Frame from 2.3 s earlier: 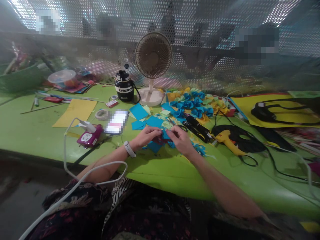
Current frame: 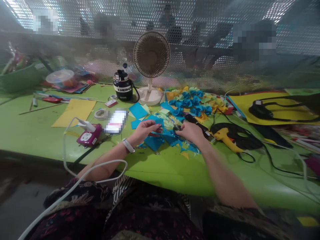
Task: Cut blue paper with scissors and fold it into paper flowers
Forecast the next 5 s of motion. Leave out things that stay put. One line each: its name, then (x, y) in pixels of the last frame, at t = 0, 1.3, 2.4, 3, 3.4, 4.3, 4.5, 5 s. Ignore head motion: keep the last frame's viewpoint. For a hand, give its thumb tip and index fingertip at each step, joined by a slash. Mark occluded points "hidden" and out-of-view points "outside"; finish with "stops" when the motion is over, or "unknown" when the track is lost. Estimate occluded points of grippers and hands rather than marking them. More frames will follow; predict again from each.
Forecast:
black-handled scissors: (175, 125) (170, 127) (167, 132) stops
small folded blue paper: (158, 129) (156, 119) (155, 119) (155, 119) (155, 119) (156, 119) stops
left hand: (167, 124)/(162, 126) (163, 118)/(157, 119) (163, 118)/(158, 121) (164, 117)/(157, 120) (164, 118)/(157, 121) (163, 117)/(159, 120) (162, 116)/(159, 119) (163, 117)/(161, 121)
right hand: (183, 131)/(186, 131) (172, 134)/(178, 131) (167, 136)/(175, 134) (166, 135)/(176, 134) stops

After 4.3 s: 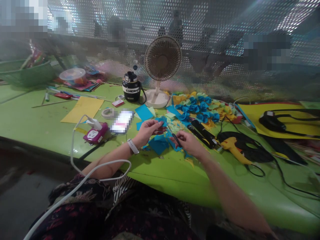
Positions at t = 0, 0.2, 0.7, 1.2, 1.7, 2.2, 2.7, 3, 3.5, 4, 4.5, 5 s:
black-handled scissors: (173, 135) (173, 135) (174, 135) (174, 135) (174, 135) (173, 135) (173, 135) (173, 135) (181, 126) (180, 126) (177, 127) (180, 128)
left hand: (170, 121)/(166, 123) (169, 120)/(165, 122) (170, 121)/(168, 124) (170, 122)/(168, 125) (169, 121)/(167, 124) (170, 121)/(166, 124) (169, 121)/(166, 124) (169, 120)/(165, 124) (165, 114)/(163, 120) (170, 125)/(168, 120) (170, 125)/(167, 119) (173, 129)/(171, 122)
right hand: (173, 137)/(182, 139) (173, 138)/(182, 140) (174, 137)/(182, 139) (173, 137)/(182, 139) (173, 137)/(182, 140) (174, 137)/(182, 140) (174, 137)/(182, 140) (173, 137)/(182, 141) (182, 128)/(189, 131) (185, 129)/(188, 131) (185, 131)/(187, 132) (176, 129)/(177, 132)

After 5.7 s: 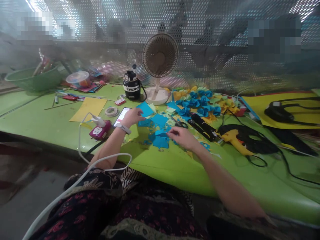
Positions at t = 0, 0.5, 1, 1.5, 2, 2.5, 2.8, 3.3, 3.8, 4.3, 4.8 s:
blue paper square: (161, 135) (161, 135) (161, 134) (162, 133) (162, 131) (168, 125) (168, 127) (168, 126) (168, 126) (168, 127) (168, 130)
left hand: (151, 118)/(149, 113) (148, 122)/(147, 117) (150, 118)/(147, 118) (150, 111)/(149, 114) (170, 126)/(167, 128) (172, 123)/(174, 116) (172, 121)/(176, 116) (174, 128)/(175, 116) stops
right hand: (171, 132)/(174, 136) (171, 134)/(173, 135) (171, 135)/(172, 136) (173, 131)/(173, 133) (174, 133)/(169, 133) (177, 127)/(177, 127) (177, 124)/(179, 126) (178, 125)/(179, 126) (179, 124)/(182, 125) (177, 125)/(183, 132) (175, 125)/(182, 134)

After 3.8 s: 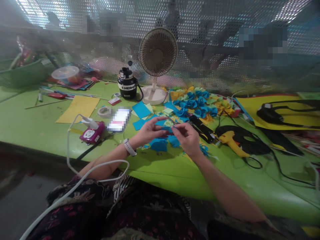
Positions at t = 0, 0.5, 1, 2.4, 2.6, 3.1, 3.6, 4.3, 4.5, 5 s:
left hand: (173, 131)/(173, 117) (174, 131)/(174, 119) (174, 131)/(172, 120) (169, 127)/(168, 117) (169, 130)/(170, 120) (167, 116)/(167, 117) (170, 125)/(167, 126) (172, 129)/(170, 128) (173, 130)/(172, 128) (174, 130)/(173, 130)
right hand: (178, 126)/(180, 128) (176, 128)/(181, 135) (174, 128)/(181, 137) (180, 130)/(180, 132) (179, 127)/(180, 133) (176, 128)/(176, 131) (177, 132)/(173, 127) (176, 128)/(176, 128) stops

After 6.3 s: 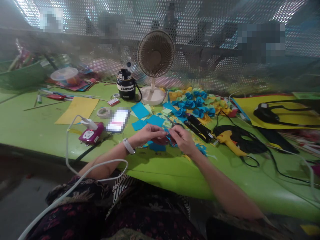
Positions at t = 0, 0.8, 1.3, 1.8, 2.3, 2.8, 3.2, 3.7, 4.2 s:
black-handled scissors: (174, 123) (174, 123) (176, 125) (177, 126) (179, 125) (178, 127) (170, 132) stops
blue paper square: (168, 135) (167, 134) (163, 129) (162, 129) (160, 124) (159, 121) stops
left hand: (174, 132)/(171, 135) (174, 136)/(170, 138) (172, 127)/(168, 128) (171, 126)/(167, 127) (169, 121)/(165, 124) (167, 118)/(163, 122) stops
right hand: (173, 128)/(177, 136) (171, 131)/(178, 139) (183, 128)/(184, 126) (185, 131)/(188, 129) (187, 131)/(189, 129) (180, 123)/(186, 129) (170, 137)/(175, 135) stops

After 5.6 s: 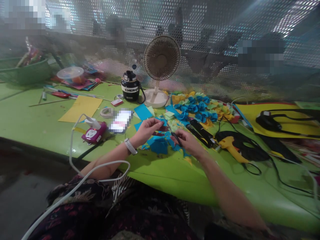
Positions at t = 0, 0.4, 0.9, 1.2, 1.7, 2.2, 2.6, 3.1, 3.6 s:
black-handled scissors: (173, 134) (173, 134) (174, 134) (174, 132) (180, 126) (180, 126) (178, 127) (172, 132) (171, 134)
left hand: (171, 121)/(167, 124) (171, 122)/(167, 124) (170, 120)/(167, 123) (169, 120)/(166, 122) (164, 114)/(163, 118) (166, 116)/(165, 120) (168, 118)/(165, 120) (168, 119)/(165, 122) (169, 120)/(166, 123)
right hand: (173, 136)/(180, 138) (174, 136)/(180, 138) (174, 135)/(182, 138) (174, 135)/(182, 137) (181, 127)/(189, 131) (181, 127)/(189, 131) (178, 129)/(184, 132) (172, 136)/(178, 138) (171, 137)/(176, 139)

